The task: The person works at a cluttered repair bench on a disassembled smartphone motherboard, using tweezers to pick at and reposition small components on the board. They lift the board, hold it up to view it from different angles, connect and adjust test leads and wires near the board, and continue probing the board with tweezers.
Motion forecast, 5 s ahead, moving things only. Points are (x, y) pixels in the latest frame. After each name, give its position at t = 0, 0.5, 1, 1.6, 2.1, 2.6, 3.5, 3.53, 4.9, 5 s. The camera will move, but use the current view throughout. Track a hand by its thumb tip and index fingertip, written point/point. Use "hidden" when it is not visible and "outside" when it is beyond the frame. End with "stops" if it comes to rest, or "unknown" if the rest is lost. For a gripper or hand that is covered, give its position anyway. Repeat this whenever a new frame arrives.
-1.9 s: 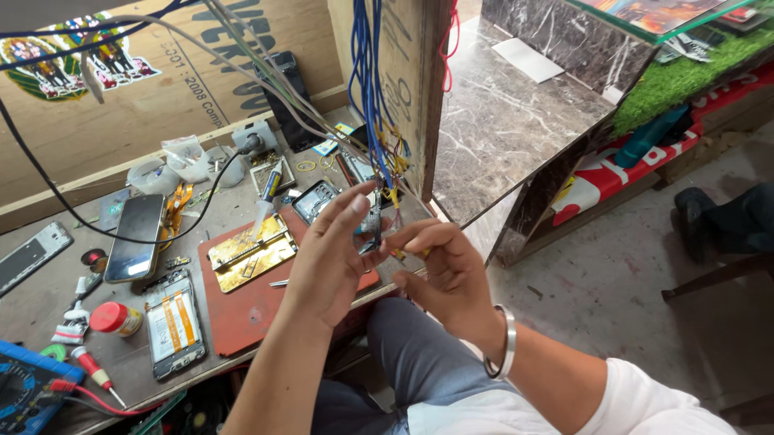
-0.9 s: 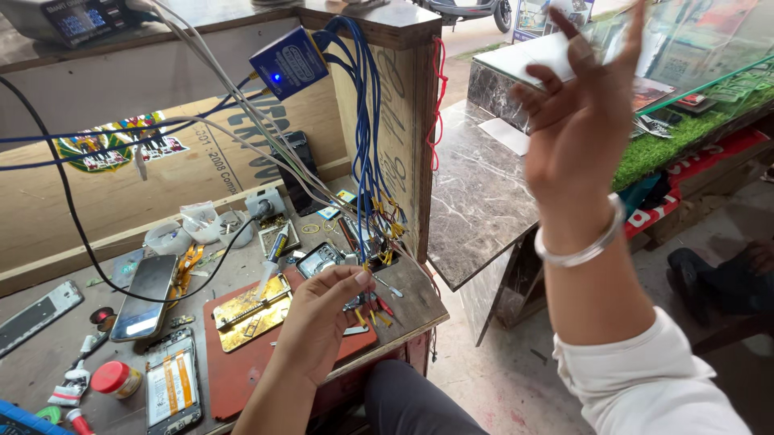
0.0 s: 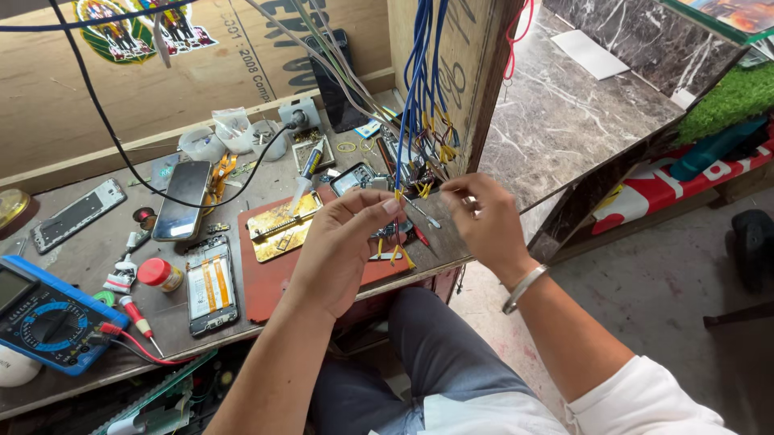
smartphone motherboard: (387, 230) (384, 232) (391, 231) (406, 237) (414, 240) (411, 235) (405, 227) (406, 226) (398, 220) (373, 197)
blue power lead with yellow connectors: (398, 179) (397, 182) (402, 182) (415, 187) (422, 189) (432, 191) (428, 189) (429, 189) (394, 175) (392, 186)
blue power lead with yellow connectors: hidden hidden (458, 170) (445, 175) (434, 179) (430, 180) (429, 180) (430, 180) (421, 168) (422, 164)
left hand: (388, 204)/(397, 205) (388, 207)/(397, 206) (393, 204)/(399, 204) (406, 212)/(412, 209) (416, 214)/(422, 212) (428, 219)/(435, 215) (426, 221)/(434, 218) (427, 221)/(436, 220) (392, 208)/(385, 182) (385, 219)/(358, 181)
right hand: (448, 196)/(447, 186) (440, 197)/(420, 178) (466, 224)/(475, 211) (454, 220)/(476, 209) (442, 231)/(459, 212) (442, 234)/(449, 214) (448, 226)/(445, 205) (450, 225)/(446, 206) (471, 174)/(447, 166) (471, 168)/(447, 162)

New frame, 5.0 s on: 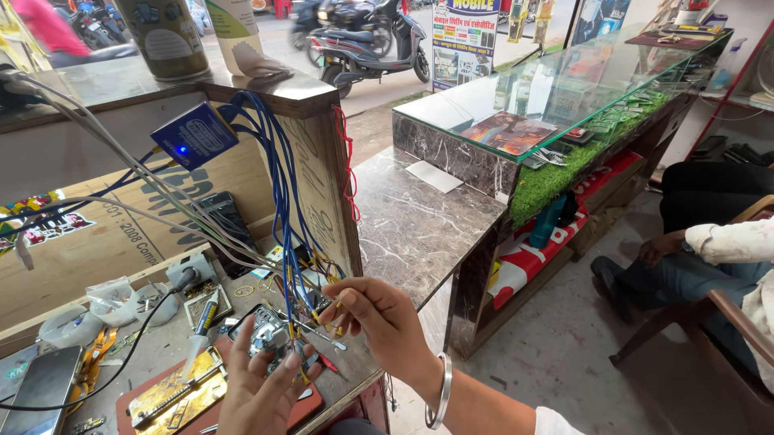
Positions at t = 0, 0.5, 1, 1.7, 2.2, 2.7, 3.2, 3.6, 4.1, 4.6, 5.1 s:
smartphone motherboard: (273, 340) (237, 348) (210, 374) (265, 349) (273, 346) (275, 346) (277, 350) (276, 352) (276, 350) (275, 349) (284, 331)
blue power lead with yellow connectors: (291, 324) (272, 322) hidden hidden hidden hidden hidden hidden hidden hidden hidden
blue power lead with yellow connectors: (307, 302) (307, 281) (307, 268) (305, 303) (311, 303) (310, 304) (310, 307) (310, 308) (311, 305) (310, 304) (309, 288)
left hand: (288, 359)/(257, 327) (255, 406)/(210, 335) (225, 415)/(180, 353) (281, 381)/(231, 308) (289, 379)/(241, 304) (288, 374)/(247, 306) (290, 375)/(252, 308) (290, 375)/(252, 311) (293, 372)/(253, 308) (293, 367)/(255, 309) (300, 348)/(269, 302)
right hand: (349, 296)/(329, 295) (323, 314)/(316, 306) (342, 309)/(329, 287) (311, 347)/(298, 337) (313, 351)/(307, 337) (314, 352)/(306, 337) (312, 355)/(308, 340) (315, 356)/(305, 343) (315, 354)/(303, 340) (312, 355)/(303, 342) (312, 340)/(310, 327)

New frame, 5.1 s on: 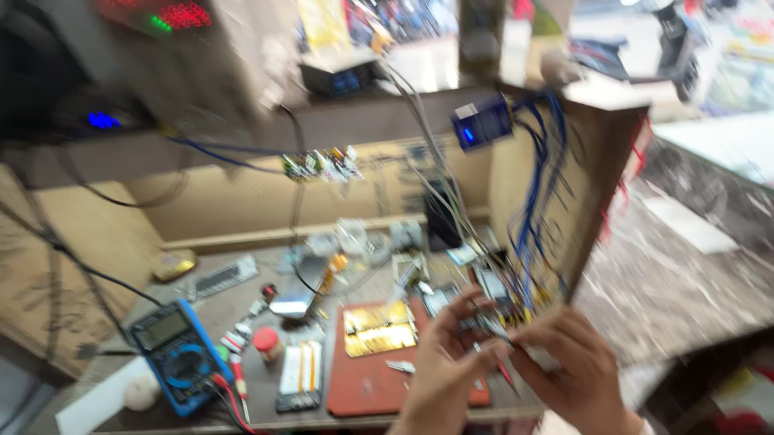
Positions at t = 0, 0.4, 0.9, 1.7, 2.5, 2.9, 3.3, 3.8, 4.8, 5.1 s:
smartphone motherboard: (486, 324) (487, 322) (489, 322) (490, 351) (474, 323) (481, 335) stops
blue power lead with yellow connectors: (526, 296) (526, 293) (528, 295) (542, 316) (522, 302) (526, 312) (520, 320) stops
left hand: (500, 348)/(478, 291) (499, 341)/(476, 291) (501, 345)/(477, 288) (507, 406)/(471, 309) (465, 359)/(466, 290) (464, 363)/(474, 305) stops
right hand: (510, 346)/(517, 334) (511, 343)/(517, 328) (513, 343)/(516, 329) (516, 380)/(520, 372) (488, 340)/(509, 336) (488, 357)/(510, 355) (486, 355)/(510, 364) (480, 365)/(514, 365) (483, 360)/(510, 364) (484, 360)/(510, 365)

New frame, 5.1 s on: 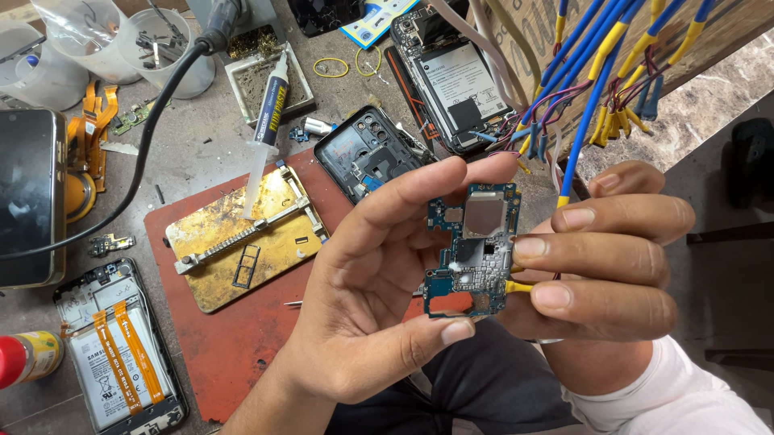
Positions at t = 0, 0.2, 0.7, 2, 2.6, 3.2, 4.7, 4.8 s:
smartphone motherboard: (473, 250) (472, 251) (472, 249) (464, 242) (463, 240) (455, 232) (416, 201) (412, 195)
blue power lead with yellow connectors: (568, 176) (569, 176) (567, 175) (567, 169) (565, 171) (559, 168) (730, 156) (737, 151)
left hand: (461, 333)/(452, 162) (463, 331)/(451, 163) (464, 329)/(450, 161) (464, 321)/(445, 153) (458, 320)/(442, 153) (459, 309)/(437, 147) (427, 244)/(394, 136) (425, 244)/(380, 137)
right hand: (486, 277)/(557, 291) (492, 276)/(559, 291) (496, 282)/(558, 290) (489, 278)/(554, 289) (499, 276)/(552, 298) (495, 282)/(537, 296) (617, 310)/(676, 356) (621, 299)/(687, 332)

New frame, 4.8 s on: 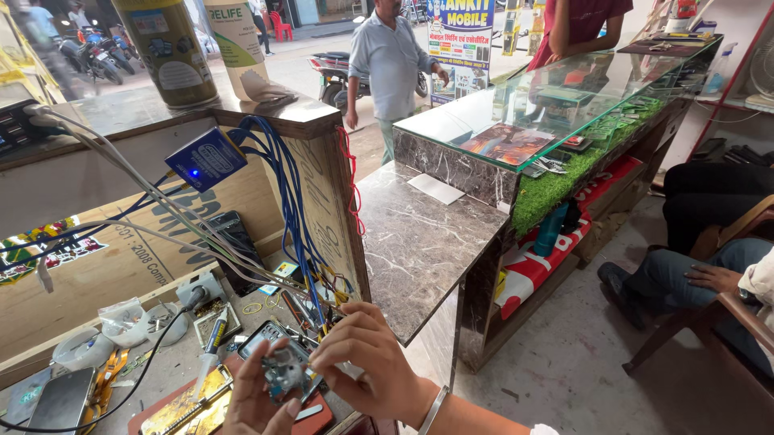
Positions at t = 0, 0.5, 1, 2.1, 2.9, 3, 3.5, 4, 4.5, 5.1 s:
smartphone motherboard: (285, 371) (278, 356) (277, 360) (268, 395) (275, 399) (276, 401) (277, 400) (280, 393) (290, 369) (291, 359)
blue power lead with yellow connectors: (319, 312) (311, 319) (311, 316) (302, 325) (298, 337) (298, 337) (298, 336) (295, 337) (297, 303) (303, 310)
left hand: (296, 398)/(265, 345) (300, 378)/(252, 346) (250, 388)/(250, 367) (241, 427)/(241, 367) (258, 434)/(239, 370) (260, 433)/(239, 371) (266, 431)/(246, 373) (289, 420)/(264, 374) (295, 390)/(280, 357) (295, 379)/(278, 346)
right hand: (324, 368)/(322, 365) (313, 364)/(313, 354) (316, 355)/(318, 344) (301, 366)/(297, 354) (290, 385)/(284, 369) (291, 385)/(286, 368) (293, 385)/(285, 369) (294, 382)/(282, 369) (293, 363)/(279, 353) (304, 348)/(296, 334)

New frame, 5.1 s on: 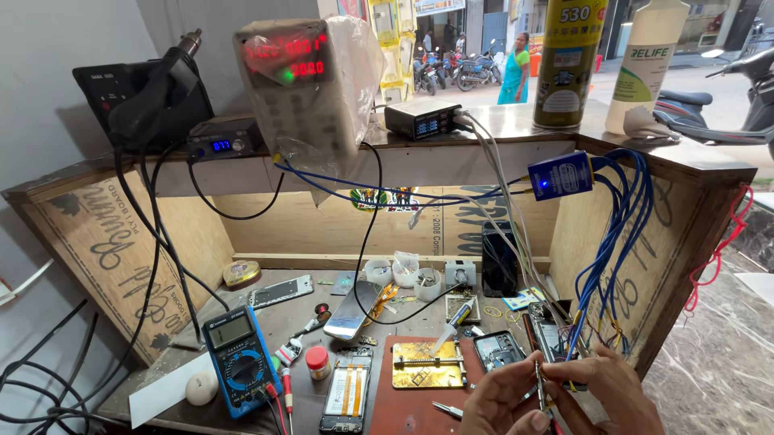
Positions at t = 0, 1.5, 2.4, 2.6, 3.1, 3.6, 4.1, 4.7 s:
smartphone motherboard: (541, 387) (539, 388) (527, 402) (534, 407) (543, 412) (531, 411) (534, 412) (576, 434)
blue power lead with yellow connectors: (570, 349) (574, 351) (571, 362) (575, 366) (577, 365) (571, 366) (574, 366) (587, 371)
metal tweezers: (452, 411) (452, 411) (452, 411) (452, 411) (452, 411) (452, 411) (543, 431) outside
left hand: (541, 408)/(529, 365) (529, 407)/(534, 369) (498, 405)/(506, 357) (508, 414)/(512, 364) (528, 430)/(521, 376) (519, 434)/(504, 369) outside/(503, 367) outside/(568, 402)
right hand: (553, 384)/(554, 367) (558, 391)/(553, 369) outside/(565, 434) outside/(559, 414) outside/(574, 433) outside outside outside

